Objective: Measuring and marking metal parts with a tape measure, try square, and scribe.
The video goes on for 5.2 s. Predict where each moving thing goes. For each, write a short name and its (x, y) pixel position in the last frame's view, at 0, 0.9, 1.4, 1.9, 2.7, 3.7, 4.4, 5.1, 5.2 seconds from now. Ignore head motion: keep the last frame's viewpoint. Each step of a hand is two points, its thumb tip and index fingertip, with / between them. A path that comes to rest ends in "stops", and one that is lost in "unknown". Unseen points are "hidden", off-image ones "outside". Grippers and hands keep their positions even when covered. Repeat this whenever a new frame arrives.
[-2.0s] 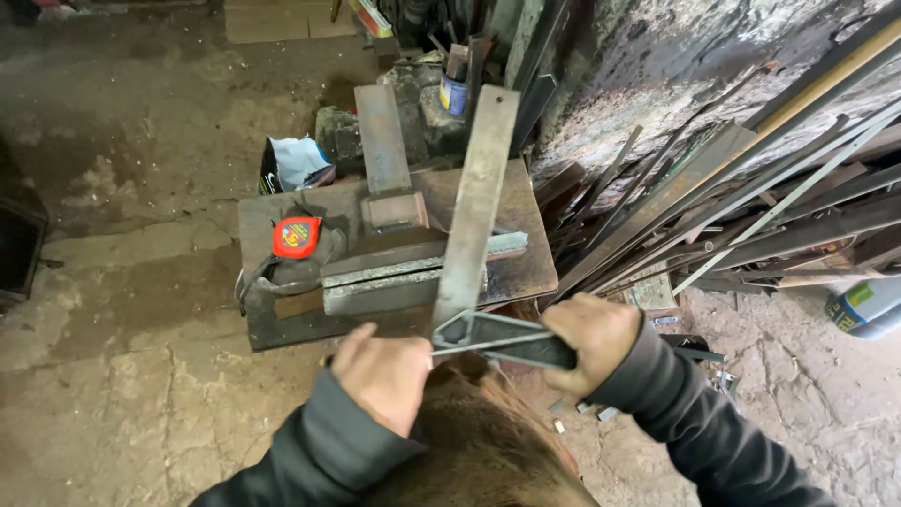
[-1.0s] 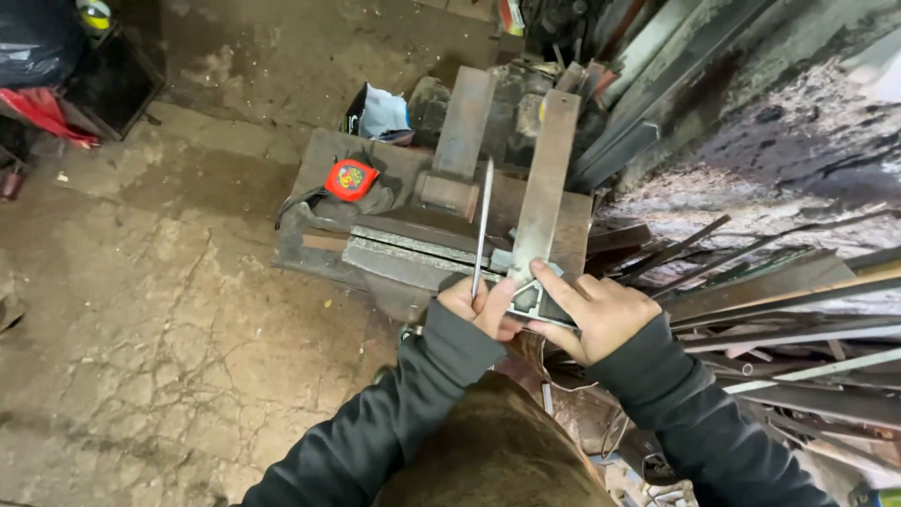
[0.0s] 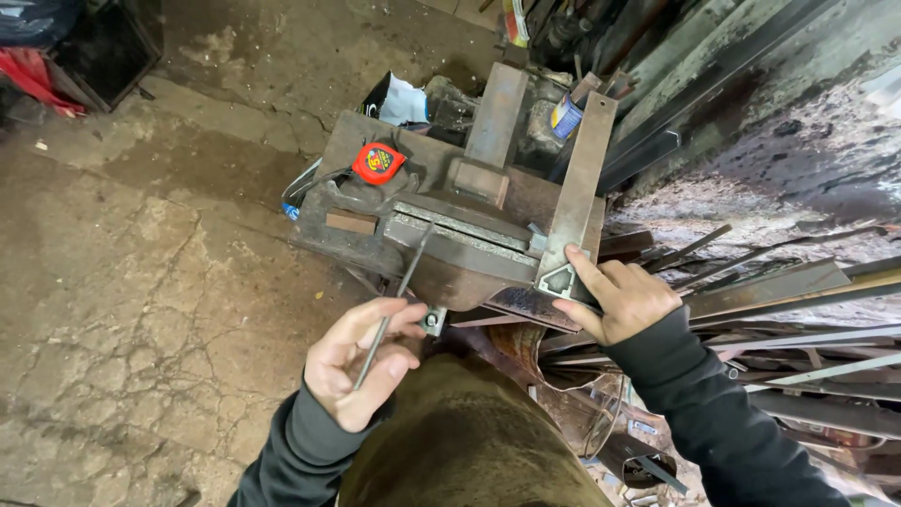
steel try square with black handle: (572, 223) (567, 267) (565, 285) (553, 293) (545, 304) stops
thin metal scribe: (393, 307) (255, 352) (258, 385) (283, 382) (324, 384) (294, 382) (295, 389) (398, 345) (392, 342)
left hand: (399, 361)/(400, 303) (228, 356)/(263, 345) (241, 381)/(270, 367) (266, 374)/(291, 369) (253, 364)/(305, 380) (233, 372)/(294, 373) (234, 369)/(286, 385) (296, 329)/(364, 365) (304, 325)/(374, 359)

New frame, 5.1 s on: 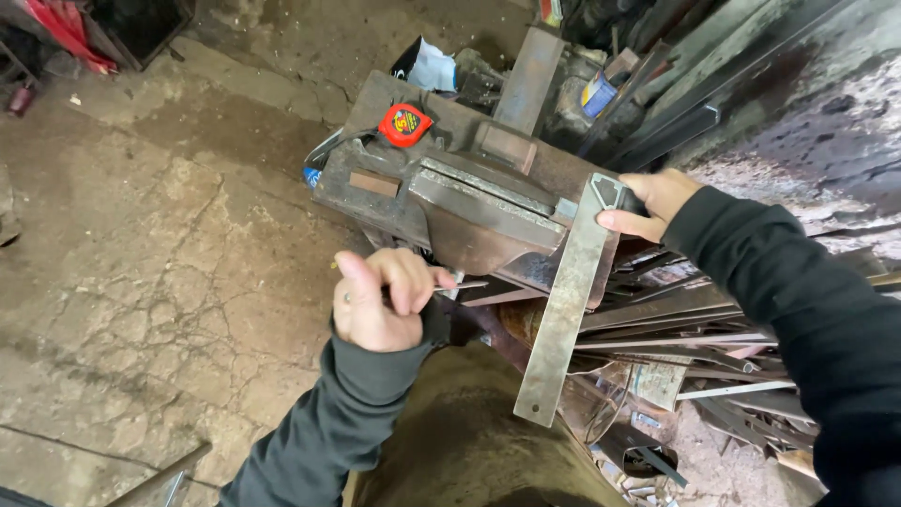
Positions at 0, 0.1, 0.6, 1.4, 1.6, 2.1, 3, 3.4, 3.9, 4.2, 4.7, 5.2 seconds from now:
steel try square with black handle: (574, 275) (576, 273) (570, 271) (571, 266) (571, 267) (568, 260) (407, 246) (286, 152) (350, 125) (362, 91) stops
thin metal scribe: (429, 287) (424, 283) (489, 234) (512, 238) (508, 256) (491, 293) (366, 337) (260, 248) hidden hidden hidden hidden
short grey angle-iron piece: (567, 210) (567, 210) (567, 210) (567, 210) (567, 210) (567, 210) (567, 210) (567, 210) (567, 210) (567, 210) (586, 202) (404, 83)
steel vise handle: (448, 276) (448, 276) (448, 276) (448, 276) (448, 276) (448, 276) (448, 276) (448, 276) (449, 299) (451, 297) (540, 278) (514, 229)
left hand: (331, 260)/(394, 306) (341, 256)/(405, 301) (406, 220)/(466, 258) (491, 202)/(525, 242) (521, 196)/(535, 253) (514, 243)/(516, 287) (416, 317)/(431, 293) (264, 180)/(273, 166) (312, 141)/(309, 138) (434, 138)/(434, 109) (571, 209)/(565, 191) (399, 96)/(400, 73)
right hand: (605, 220)/(616, 205) (604, 221)/(618, 210) (599, 222)/(605, 199) (597, 222)/(603, 199) (598, 221)/(598, 194) (595, 216)/(598, 193) (484, 330)/(483, 315) (424, 331)/(438, 324) (436, 322)/(463, 300) (455, 257)/(455, 236) (562, 333)/(570, 316) (561, 312)/(550, 286)

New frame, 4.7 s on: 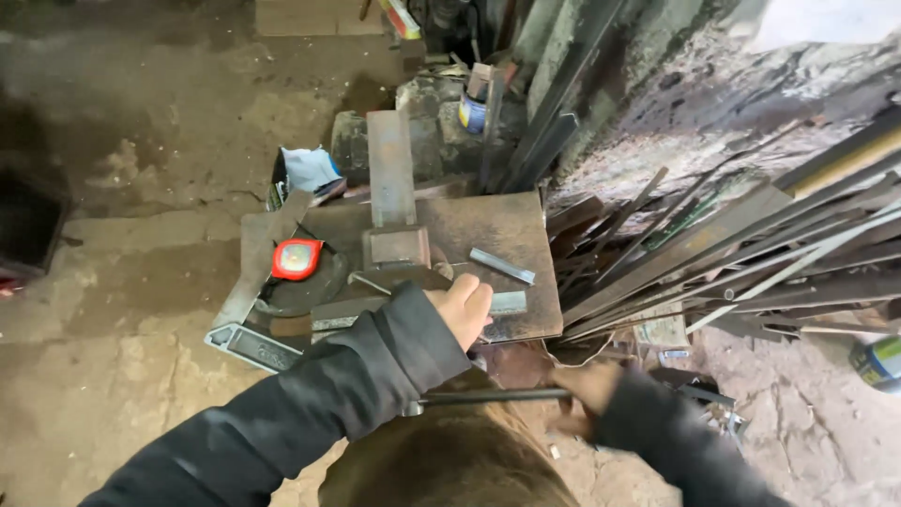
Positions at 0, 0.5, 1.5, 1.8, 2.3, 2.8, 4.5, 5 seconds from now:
short grey angle-iron piece: (498, 303) (280, 271) hidden hidden hidden hidden hidden hidden
short grey angle-iron piece: (501, 266) (501, 266) (496, 275) (469, 285) (505, 319) (497, 308) hidden hidden
steel vise handle: (493, 396) (451, 425) (437, 406) stops
left hand: (487, 319)/(473, 308) (283, 288)/(272, 267) (382, 331)/(377, 296) (478, 346)/(469, 285) (473, 349)/(481, 307) (469, 324)/(465, 297) (387, 344)/(377, 314) (469, 345)/(467, 320)
right hand: (541, 419)/(542, 392) (523, 438)/(504, 405) (536, 283)/(520, 284) (481, 332)/(476, 317) (500, 337)/(488, 324) (473, 403)/(486, 368) (515, 315)/(565, 269) (504, 351)/(533, 288)

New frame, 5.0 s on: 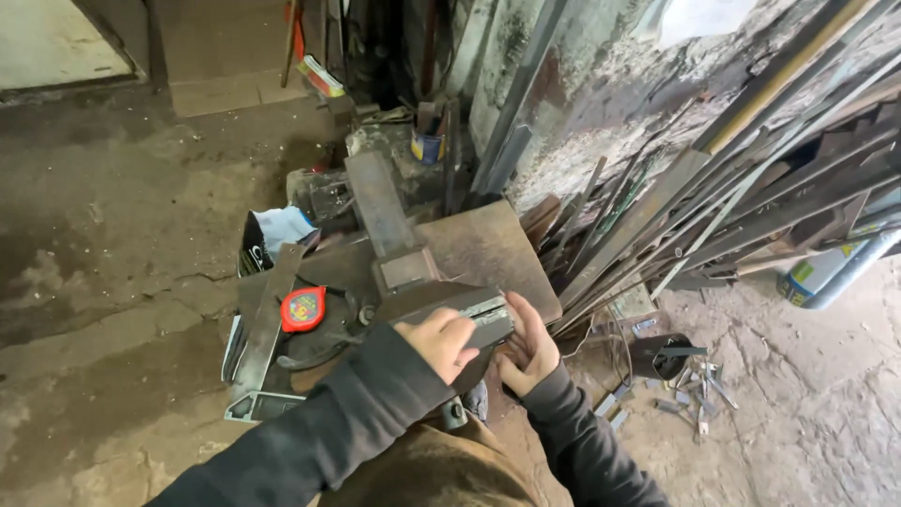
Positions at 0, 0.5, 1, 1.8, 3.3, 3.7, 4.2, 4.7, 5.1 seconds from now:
steel try square with black handle: (259, 345) (259, 345) (259, 345) (259, 345) (259, 345) (248, 343) (230, 337) (262, 338) (262, 338)
thin metal scribe: hidden hidden hidden hidden hidden (254, 402) (233, 404) (379, 423) hidden
red tape measure: (303, 308) (303, 308) (303, 308) (303, 308) (303, 308) (303, 308) (303, 308) (301, 300) (268, 290)
short grey angle-iron piece: hidden hidden (532, 305) (521, 318) (498, 307) stops
steel vise handle: (455, 414) (455, 414) (455, 414) (455, 414) (382, 454) (452, 404) stops
left hand: (475, 355)/(469, 332) (513, 349)/(512, 326) (489, 309)/(477, 302) (482, 324)/(447, 298) (224, 359)/(200, 361) (242, 393)/(244, 391) (216, 393)/(222, 385) (286, 320)/(274, 289) (272, 317)/(252, 280)
right hand: (505, 358)/(516, 295) (479, 365)/(478, 326) (552, 316)/(542, 292) (568, 316)/(567, 280) outside/(355, 472) (307, 434)/(306, 411) (280, 423)/(279, 402) (384, 452)/(381, 436) (528, 503)/(519, 490)

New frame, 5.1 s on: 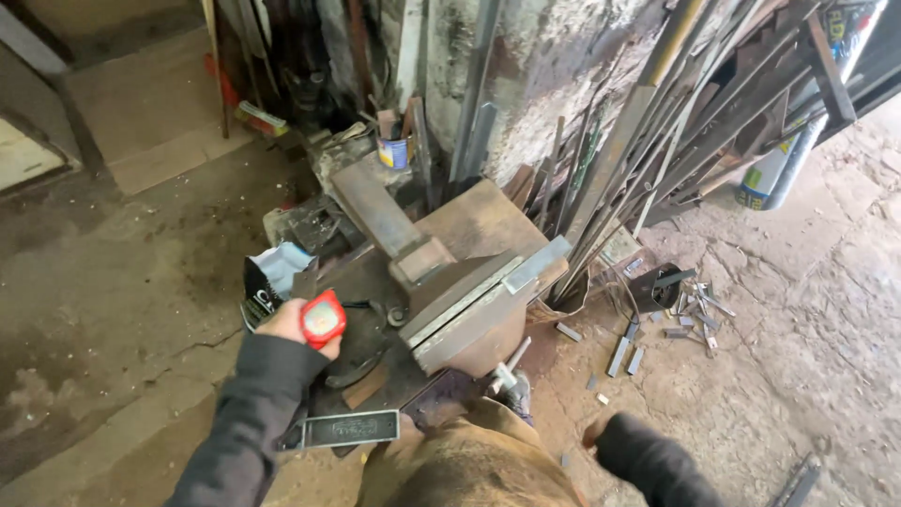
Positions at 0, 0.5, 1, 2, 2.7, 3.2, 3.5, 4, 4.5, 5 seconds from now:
thin metal scribe: hidden hidden hidden (384, 377) (385, 376) (440, 343) (439, 346) (468, 364) (458, 368) (497, 391)
red tape measure: (322, 318) (474, 391) (579, 373) (456, 336) (461, 336) (524, 314) (514, 308) (521, 304) (519, 299) (544, 284)
left hand: (339, 341)/(310, 311) (504, 409)/(475, 339) (609, 376)/(591, 327) (478, 338)/(479, 306) (482, 337)/(479, 319) (534, 320)/(530, 287) (522, 314)/(520, 284) (528, 310)/(519, 283) (526, 315)/(516, 279) (574, 308)/(547, 269)
right hand: (597, 452)/(584, 443) (584, 361)/(542, 339) (607, 341)/(596, 350) (574, 248)/(567, 252) (573, 257)/(564, 251) (589, 256)/(580, 245) (596, 257)/(583, 245) (596, 253)/(579, 256) (585, 251)/(568, 271) (587, 249)/(568, 273)

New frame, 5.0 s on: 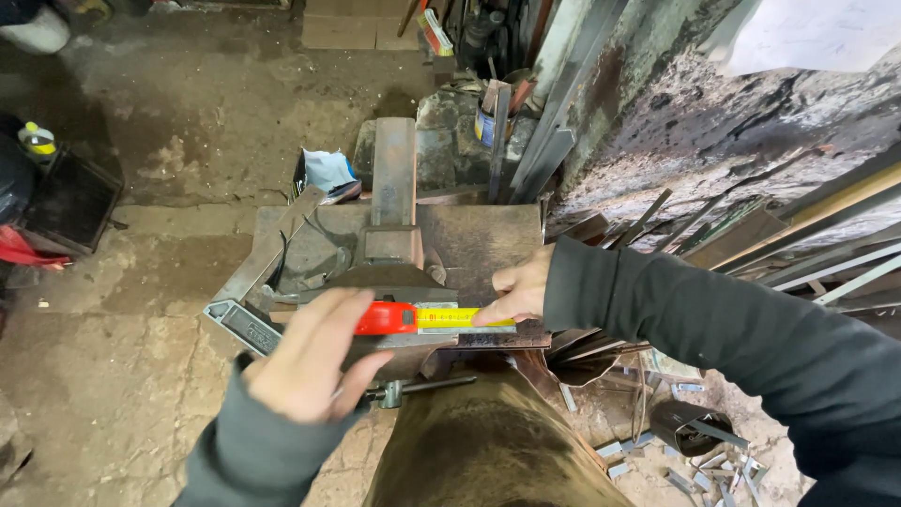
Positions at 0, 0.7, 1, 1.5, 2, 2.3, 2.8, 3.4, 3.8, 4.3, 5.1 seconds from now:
thin metal scribe: (288, 383) (336, 438) (409, 401) (433, 411) (437, 412) (439, 414) (447, 414) (435, 413) (443, 415) (402, 436) (417, 416)
left hand: (378, 360)/(360, 302) (390, 405)/(420, 400) (468, 362)/(465, 350) (477, 348)/(474, 337) (480, 348)/(476, 337) (481, 348)/(475, 339) (483, 346)/(480, 336) (480, 348)/(476, 336) (485, 358)/(482, 352) (456, 380)/(455, 365) (459, 357)/(454, 343)
right hand: (517, 316)/(478, 326) (511, 314)/(471, 323) (509, 323)/(466, 327) (510, 323)/(467, 328) (511, 324)/(470, 330) (512, 325)/(470, 329) (515, 326)/(469, 330) (510, 322)/(472, 331) (510, 322)/(471, 331) (510, 322)/(463, 329) (512, 324)/(453, 330)

